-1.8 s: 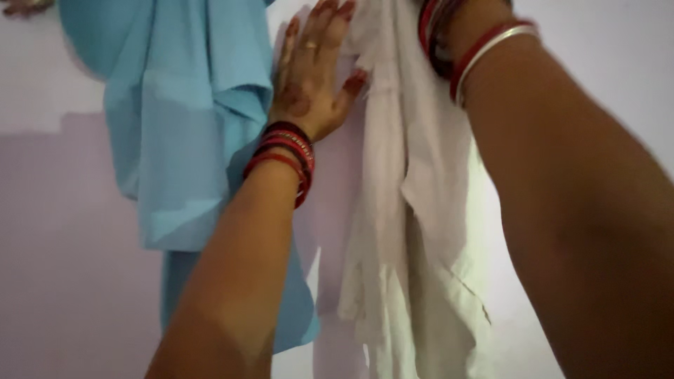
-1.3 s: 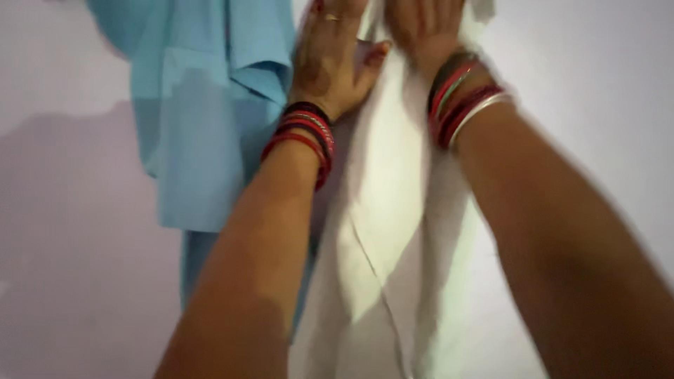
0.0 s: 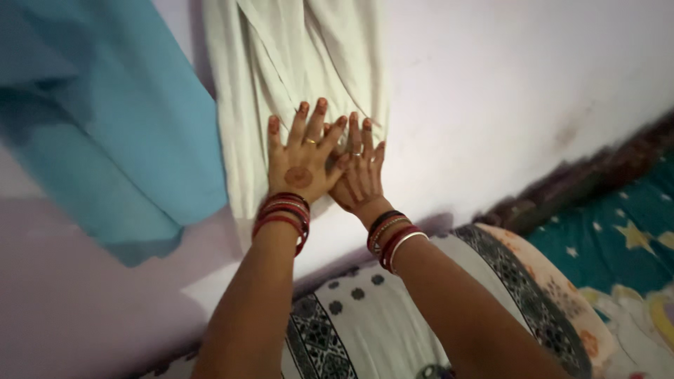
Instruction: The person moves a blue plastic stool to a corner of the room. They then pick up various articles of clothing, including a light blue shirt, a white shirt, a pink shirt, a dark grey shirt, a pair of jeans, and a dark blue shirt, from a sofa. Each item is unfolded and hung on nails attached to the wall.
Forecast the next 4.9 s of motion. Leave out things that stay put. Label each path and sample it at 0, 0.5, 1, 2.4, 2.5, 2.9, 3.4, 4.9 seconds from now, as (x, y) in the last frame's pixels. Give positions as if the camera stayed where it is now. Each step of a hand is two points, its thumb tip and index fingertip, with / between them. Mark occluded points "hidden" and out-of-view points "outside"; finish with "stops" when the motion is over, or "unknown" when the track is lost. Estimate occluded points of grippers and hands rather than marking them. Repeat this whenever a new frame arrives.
left hand: (347, 162)/(341, 118) (364, 183)/(350, 138) (541, 243)/(509, 175) unknown
right hand: (320, 166)/(333, 125) (340, 196)/(338, 158) (498, 254)/(503, 191) outside outside unknown

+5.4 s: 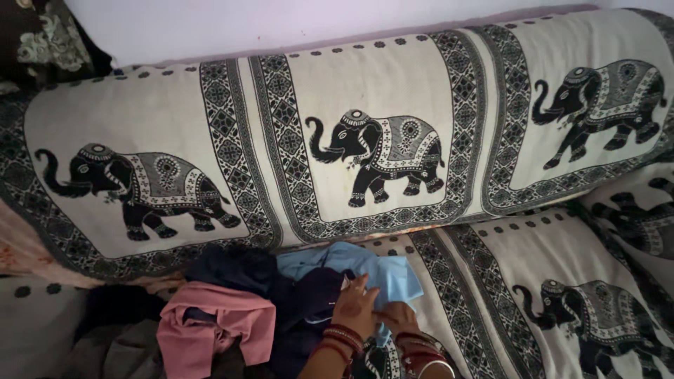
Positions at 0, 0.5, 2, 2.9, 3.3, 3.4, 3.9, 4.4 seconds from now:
light blue polo shirt: (377, 274) (363, 270) (409, 259) (548, 206) (634, 157) (634, 163) outside outside
left hand: (374, 314)/(375, 290) (379, 277)/(372, 258) (412, 201)/(416, 196) outside outside outside outside unknown
right hand: (381, 321)/(372, 311) (386, 255)/(374, 245) (425, 263)/(434, 244) outside unknown

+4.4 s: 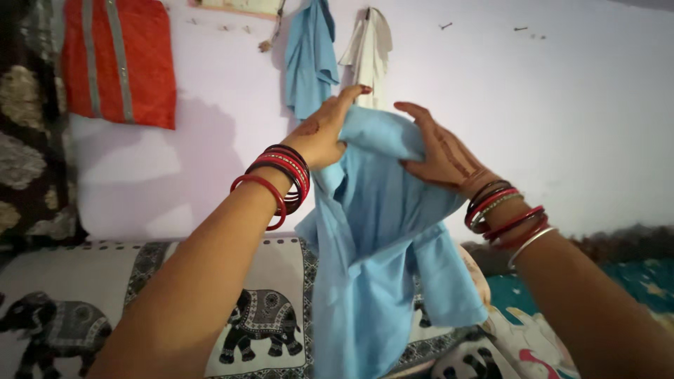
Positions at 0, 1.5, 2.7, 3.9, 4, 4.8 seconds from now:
light blue polo shirt: (379, 237) (333, 120) (299, 111) (272, 111) (270, 114) (283, 122)
left hand: (340, 146)/(363, 89) (313, 43)/(319, 41) (287, 57)/(298, 35) (278, 92)/(269, 60) (270, 96)/(268, 64) (290, 144)/(286, 120)
right hand: (404, 165)/(397, 105) (371, 41)/(363, 29) (302, 71)/(300, 41) (279, 56)/(280, 39) (275, 65)/(278, 47) (288, 139)/(286, 120)

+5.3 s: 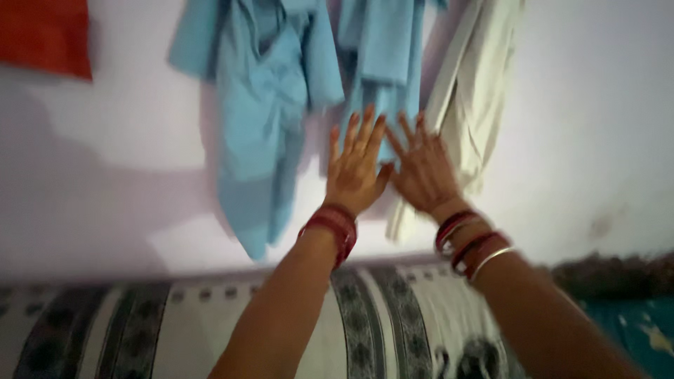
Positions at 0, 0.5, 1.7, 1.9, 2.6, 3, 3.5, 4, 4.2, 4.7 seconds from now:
left hand: (390, 162)/(382, 115) (518, 168)/(551, 101) (480, 330)/(497, 249) (447, 368)/(457, 289) outside outside outside outside outside outside
right hand: (383, 163)/(388, 121) (535, 176)/(562, 106) (492, 330)/(520, 249) (471, 368)/(495, 278) outside outside outside outside outside outside

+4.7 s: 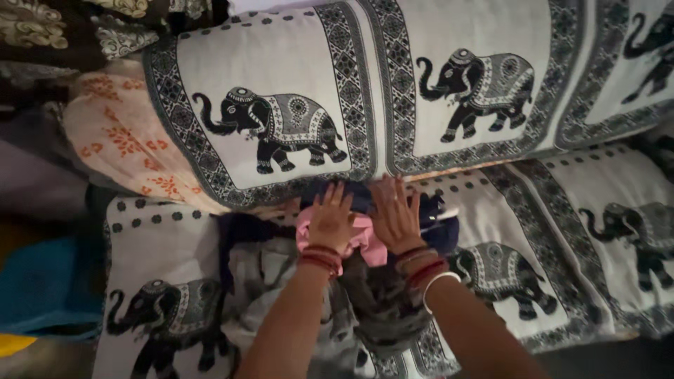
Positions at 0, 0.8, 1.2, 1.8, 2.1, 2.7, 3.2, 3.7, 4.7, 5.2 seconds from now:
pink shirt: (342, 237) (338, 228) (377, 179) (548, 152) (585, 239) outside outside outside outside outside
left hand: (352, 218)/(349, 197) (344, 192)/(341, 190) (392, 66)/(394, 72) outside outside (579, 133)/outside outside outside outside outside
right hand: (370, 211)/(372, 183) (362, 222)/(367, 190) (409, 139)/(430, 87) (517, 145)/(491, 146) (601, 88)/(565, 133) outside outside outside outside unknown

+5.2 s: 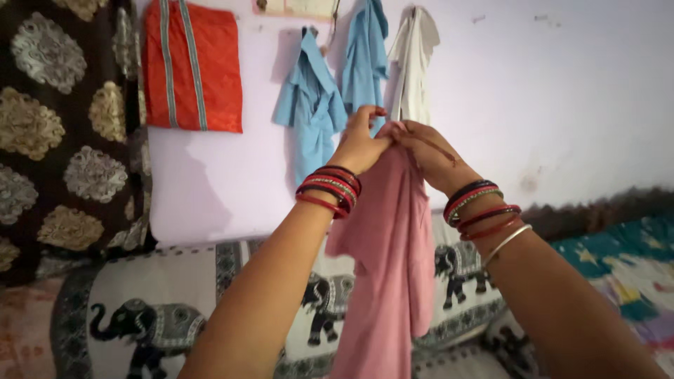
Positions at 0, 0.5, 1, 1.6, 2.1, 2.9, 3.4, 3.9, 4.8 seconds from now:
pink shirt: (388, 253) (423, 230) (420, 225) (401, 210) (358, 185) (321, 136) (323, 127) (322, 142) (305, 125)
left hand: (390, 136)/(381, 113) (413, 127)/(404, 119) (413, 126)/(403, 124) (395, 91)/(392, 79) (374, 62)/(376, 47) (300, 51)/(305, 33) (306, 41)/(316, 21) (308, 67)/(311, 51) (305, 161)/(300, 142)
right hand: (397, 132)/(385, 134) (424, 115)/(412, 122) (430, 116)/(425, 112) (426, 94)/(419, 86) (382, 67)/(382, 41) (317, 69)/(314, 38) (321, 50)/(323, 17) (313, 66)/(318, 43) (305, 163)/(305, 143)

